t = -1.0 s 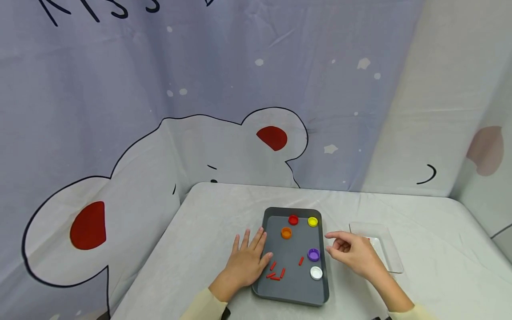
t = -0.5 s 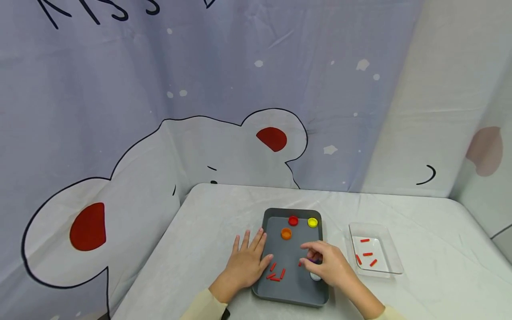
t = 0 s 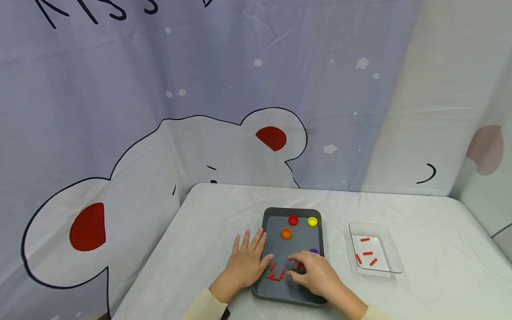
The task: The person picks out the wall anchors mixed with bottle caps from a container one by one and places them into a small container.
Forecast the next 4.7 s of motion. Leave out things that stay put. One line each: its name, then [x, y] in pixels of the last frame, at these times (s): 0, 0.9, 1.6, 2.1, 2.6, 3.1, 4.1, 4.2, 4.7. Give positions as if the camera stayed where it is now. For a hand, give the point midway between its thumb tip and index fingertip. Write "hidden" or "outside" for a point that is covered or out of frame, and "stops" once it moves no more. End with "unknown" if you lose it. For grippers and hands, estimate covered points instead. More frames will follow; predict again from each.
red wall anchor: [282, 274] [283, 274] [283, 272] [285, 273] [287, 266] [318, 250] [376, 237] [372, 247] [372, 247]
right hand: [284, 265] [279, 272] [279, 271] [280, 271] [284, 267] [315, 250] [372, 236] [373, 235] [355, 238]

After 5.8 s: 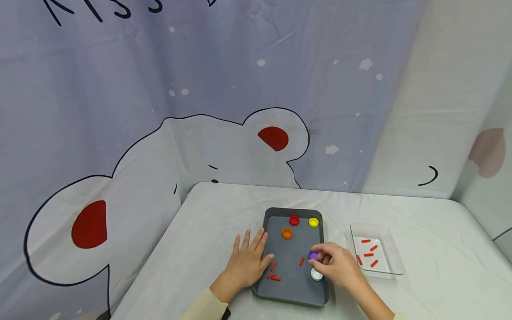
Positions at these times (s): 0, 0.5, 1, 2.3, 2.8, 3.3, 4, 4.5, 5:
red wall anchor: [302, 261] [302, 261] [302, 261] [305, 253] [336, 242] [362, 238] [355, 242] stops
right hand: [306, 255] [299, 260] [298, 261] [302, 255] [332, 242] [357, 238] [359, 231] [324, 240] [289, 254]

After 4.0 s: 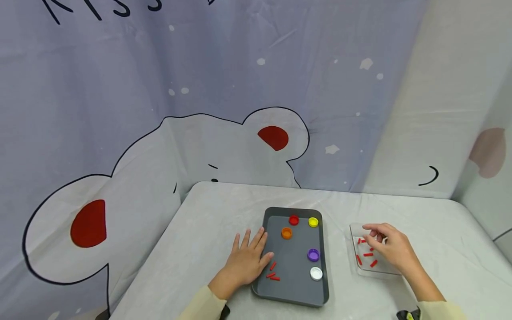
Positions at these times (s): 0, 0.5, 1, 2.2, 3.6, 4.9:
right hand: [358, 231] [324, 240] [289, 254] [272, 265] [272, 263] [276, 267]

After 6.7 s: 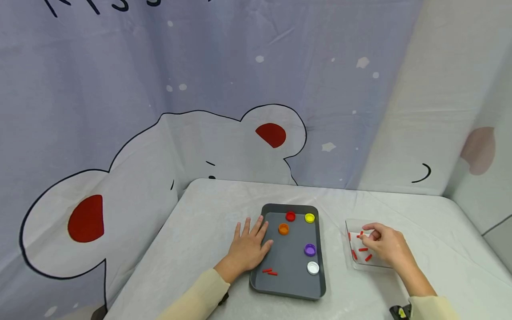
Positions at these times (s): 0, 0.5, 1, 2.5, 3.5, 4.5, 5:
red wall anchor: [362, 234] [359, 239] [357, 245] stops
right hand: [358, 232] [340, 234] [303, 248] [272, 273] stops

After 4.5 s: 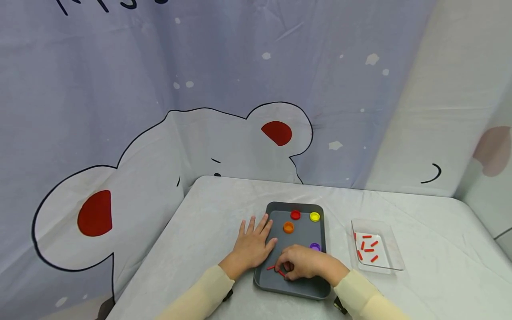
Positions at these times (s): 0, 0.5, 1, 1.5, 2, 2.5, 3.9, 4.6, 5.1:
red wall anchor: [282, 273] [283, 273] [291, 257] [327, 244] [365, 238] [382, 239] [364, 251] stops
right hand: [278, 273] [279, 273] [288, 256] [323, 244] [360, 240] [377, 239] [303, 249] [272, 267] [267, 272]

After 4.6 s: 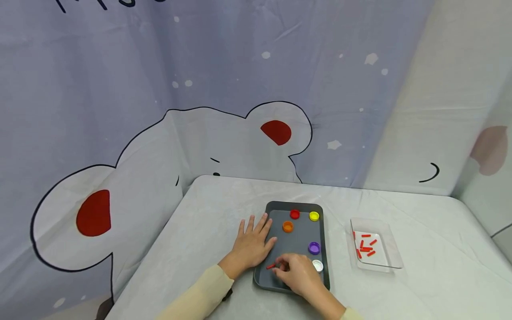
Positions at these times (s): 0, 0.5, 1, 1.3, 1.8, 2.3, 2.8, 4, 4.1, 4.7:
red wall anchor: [270, 267] [271, 267] [275, 273] [276, 272] [276, 272] [280, 268] [281, 268] [286, 268] [289, 264] [318, 246]
right hand: [272, 267] [267, 271] [271, 272] [271, 273] [274, 271] [275, 269] [276, 268] [283, 268] [285, 264] [314, 247]

